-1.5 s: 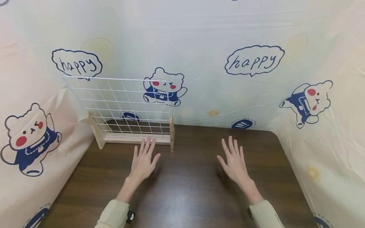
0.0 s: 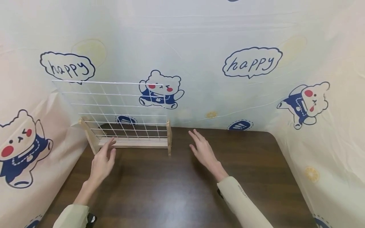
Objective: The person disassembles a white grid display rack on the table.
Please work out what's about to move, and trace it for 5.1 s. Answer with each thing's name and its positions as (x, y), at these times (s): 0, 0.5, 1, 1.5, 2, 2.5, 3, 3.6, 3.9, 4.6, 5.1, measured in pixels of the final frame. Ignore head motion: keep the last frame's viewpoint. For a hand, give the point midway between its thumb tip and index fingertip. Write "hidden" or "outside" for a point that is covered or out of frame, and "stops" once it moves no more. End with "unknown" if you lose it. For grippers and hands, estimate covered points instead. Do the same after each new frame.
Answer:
white wire grid panel: (122, 115) (122, 115) (122, 115) (122, 115) (122, 116) (122, 115) (122, 115) (120, 113) (120, 112) (120, 111) (119, 109)
left hand: (108, 143) (82, 140) (70, 124) (68, 112) (71, 109) (73, 111) (72, 111) (70, 110) (69, 109) (70, 106) (67, 105)
right hand: (185, 138) (179, 128) (168, 114) (159, 113) (159, 114) (159, 117) (159, 116) (158, 113) (158, 112) (158, 111) (158, 109)

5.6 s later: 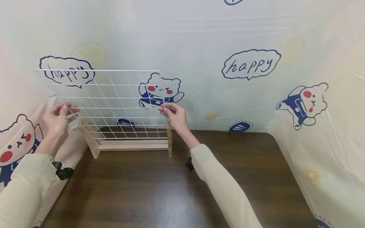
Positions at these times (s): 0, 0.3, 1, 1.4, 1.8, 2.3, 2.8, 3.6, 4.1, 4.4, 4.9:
white wire grid panel: (116, 107) (115, 105) (113, 103) (112, 102) (110, 100) (110, 99) (109, 98) (105, 94) (105, 92) (104, 91) (103, 89)
left hand: (63, 104) (61, 101) (59, 99) (57, 99) (55, 97) (54, 95) (54, 93) (47, 88) (46, 86) (44, 83) (41, 82)
right hand: (157, 107) (157, 105) (156, 102) (155, 101) (154, 99) (155, 99) (155, 97) (154, 93) (154, 91) (154, 89) (152, 88)

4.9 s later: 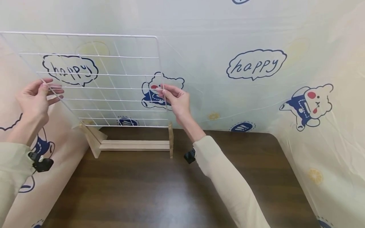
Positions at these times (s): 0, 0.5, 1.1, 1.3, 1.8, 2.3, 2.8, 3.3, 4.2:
white wire grid panel: (107, 87) (106, 86) (105, 84) (106, 83) (107, 83) (115, 89) (123, 95) (130, 100) (137, 112)
left hand: (44, 80) (41, 77) (39, 75) (40, 75) (41, 74) (48, 79) (60, 87) (67, 91) (77, 104)
right hand: (156, 87) (157, 86) (157, 83) (157, 82) (160, 82) (166, 87) (173, 94) (178, 97) (182, 105)

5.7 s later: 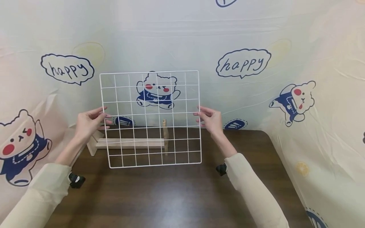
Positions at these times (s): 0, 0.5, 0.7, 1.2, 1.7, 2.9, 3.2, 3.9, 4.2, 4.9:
white wire grid panel: (152, 120) (157, 123) (160, 123) (165, 125) (169, 127) (182, 130) (186, 130) (194, 130) (197, 132) (207, 135)
left hand: (101, 110) (106, 113) (108, 112) (114, 113) (120, 115) (135, 116) (139, 117) (148, 117) (152, 118) (162, 121)
right hand: (192, 110) (197, 112) (199, 113) (204, 116) (208, 118) (220, 123) (224, 123) (231, 125) (234, 126) (242, 129)

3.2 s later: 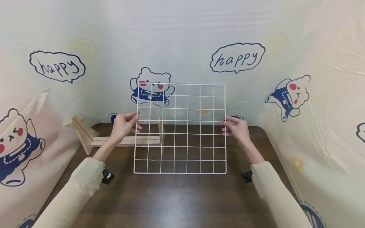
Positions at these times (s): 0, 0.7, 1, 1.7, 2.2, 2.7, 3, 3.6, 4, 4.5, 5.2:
white wire grid panel: (181, 127) (189, 127) (192, 129) (202, 132) (207, 132) (211, 136) (213, 137) (216, 142) (217, 144) (217, 148) (217, 150)
left hand: (133, 115) (142, 114) (146, 116) (156, 119) (162, 117) (166, 121) (169, 123) (172, 128) (174, 131) (174, 134) (174, 137)
right hand: (219, 119) (226, 121) (229, 122) (238, 125) (243, 127) (246, 130) (248, 131) (250, 135) (251, 138) (250, 141) (249, 143)

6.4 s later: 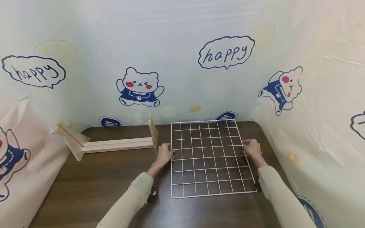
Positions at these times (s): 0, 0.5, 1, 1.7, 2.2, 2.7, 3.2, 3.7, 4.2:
left hand: (167, 146) (167, 146) (168, 151) stops

